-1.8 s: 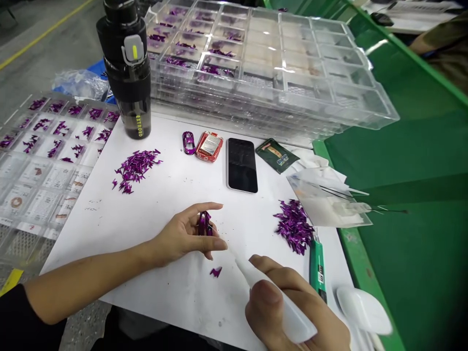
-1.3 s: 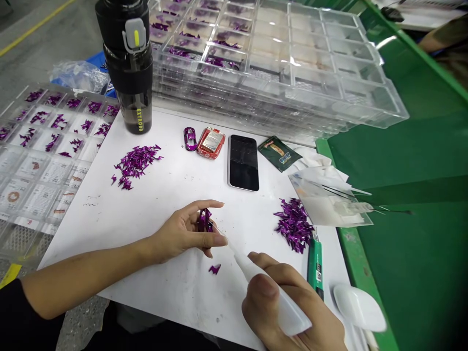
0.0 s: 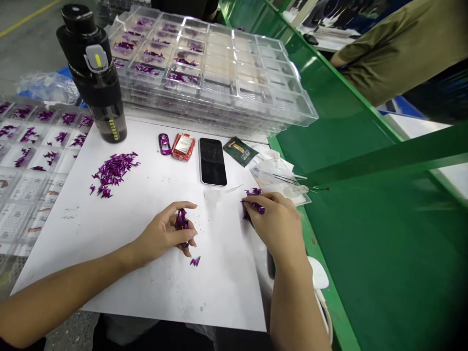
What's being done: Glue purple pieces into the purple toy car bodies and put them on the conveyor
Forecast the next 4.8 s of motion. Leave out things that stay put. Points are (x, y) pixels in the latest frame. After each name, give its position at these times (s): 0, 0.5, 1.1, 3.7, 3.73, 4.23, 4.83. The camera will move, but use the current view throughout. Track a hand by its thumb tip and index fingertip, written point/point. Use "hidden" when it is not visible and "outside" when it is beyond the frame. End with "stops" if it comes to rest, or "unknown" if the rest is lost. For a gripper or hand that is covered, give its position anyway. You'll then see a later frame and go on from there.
purple toy car body: (182, 226) (180, 219) (181, 223) (177, 218) (177, 218) (178, 217) (175, 212)
translucent white glue bottle: (216, 195) (216, 195) (216, 195) (235, 274) (235, 273) (233, 269) (225, 200)
left hand: (198, 232)/(197, 208) (183, 205)/(185, 195) (186, 208)/(190, 207) (199, 236)/(188, 204) (199, 237)/(187, 204) (198, 236)/(189, 204) (187, 219)/(184, 199)
right hand: (248, 202)/(242, 199) (201, 227)/(196, 219) (193, 227)/(186, 213) (213, 258)/(229, 282) (213, 257)/(228, 281) (213, 250)/(223, 277) (228, 201)/(230, 192)

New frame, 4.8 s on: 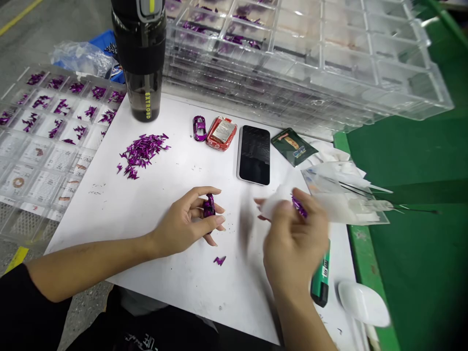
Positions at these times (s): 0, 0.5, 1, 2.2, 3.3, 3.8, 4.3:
purple toy car body: (209, 207) (207, 214) (206, 221) (214, 221) (217, 238) (224, 248) (234, 344)
translucent white glue bottle: (276, 203) hidden hidden (249, 198) stops
right hand: (282, 204)/(283, 194) (161, 200)/(157, 196) (145, 178)/(141, 181) (227, 230)/(226, 216) (220, 242)/(223, 217) (232, 258)/(236, 231) outside/(250, 317)

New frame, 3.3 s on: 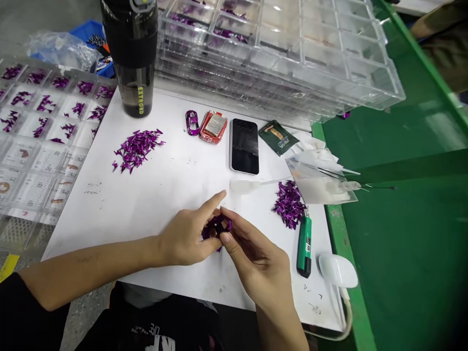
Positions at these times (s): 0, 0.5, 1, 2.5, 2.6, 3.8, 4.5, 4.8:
purple toy car body: (217, 227) (224, 236) (239, 321) (224, 313) (226, 315) (242, 264) (212, 215) (212, 215)
thin metal rod: hidden hidden hidden hidden hidden (417, 216) (298, 216) (255, 216)
left hand: (224, 238)/(225, 189) (226, 245)/(233, 203) outside/(242, 280) outside/(236, 327) outside/(232, 329) (282, 291)/(251, 263) (205, 218)/(215, 214) (205, 217)/(214, 213)
right hand: (221, 230)/(222, 206) (232, 244)/(234, 219) (249, 325)/(252, 294) (232, 252)/(225, 269) (236, 252)/(226, 270) (419, 223)/(384, 221) unknown

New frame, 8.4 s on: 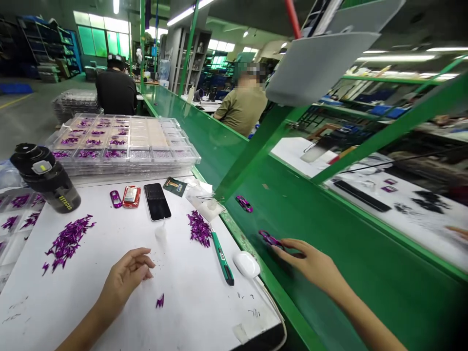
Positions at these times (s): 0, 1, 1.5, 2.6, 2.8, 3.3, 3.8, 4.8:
purple toy car body: (244, 204) (137, 262) (145, 274) (148, 265) (149, 265) (150, 264) (150, 264) (148, 272)
translucent white glue bottle: (160, 232) (160, 232) (160, 232) (164, 272) (166, 286) (166, 286) (187, 270) (159, 228)
left hand: (146, 262)/(151, 252) (136, 257)/(143, 244) (140, 254)/(143, 245) (145, 268)/(141, 236) (145, 268)/(142, 236) (144, 268)/(142, 238) (145, 267)/(141, 237) (146, 264)/(144, 244)
right hand: (273, 244)/(280, 245) (143, 277)/(134, 272) (188, 215)/(187, 210) unknown

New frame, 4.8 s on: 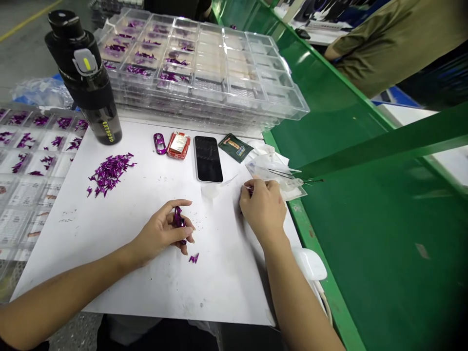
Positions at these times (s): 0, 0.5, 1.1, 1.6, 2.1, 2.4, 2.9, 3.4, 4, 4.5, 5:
purple toy car body: (178, 224) (178, 225) (177, 224) (181, 224) (181, 223) (181, 224) (179, 227) (182, 226) (175, 210) (176, 219) (176, 214)
translucent white glue bottle: (211, 191) (211, 191) (211, 191) (211, 191) (211, 191) (211, 191) (211, 191) (211, 191) (211, 191) (220, 222) (235, 271)
small purple piece: hidden hidden (241, 193) (196, 209) (189, 213) (185, 216) (181, 216) hidden hidden hidden hidden
left hand: (197, 229)/(191, 204) (194, 229)/(191, 205) (196, 226)/(185, 208) (181, 207)/(190, 201) (180, 207)/(188, 204) (180, 207)/(190, 203) (180, 207)/(187, 202) (182, 212)/(189, 209) (178, 208)/(178, 189) (185, 218)/(187, 197) (196, 233)/(186, 197)
right hand: (245, 188)/(244, 186) (238, 190)/(239, 188) (240, 198)/(241, 192) (203, 215)/(198, 210) (197, 221)/(196, 219) (191, 222)/(187, 220) (188, 223)/(183, 218) (174, 224)/(179, 217) (206, 214)/(213, 197) unknown

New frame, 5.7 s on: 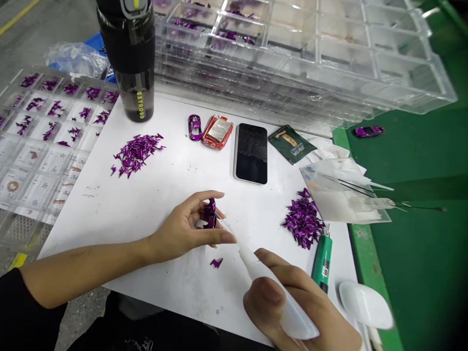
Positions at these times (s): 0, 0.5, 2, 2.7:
translucent white glue bottle: (280, 295) hidden (258, 194) (258, 194)
small purple piece: hidden hidden (230, 202) (218, 211)
left hand: (239, 242)/(225, 196) (226, 229)/(224, 196) (220, 214)/(212, 188) (224, 225)/(219, 198)

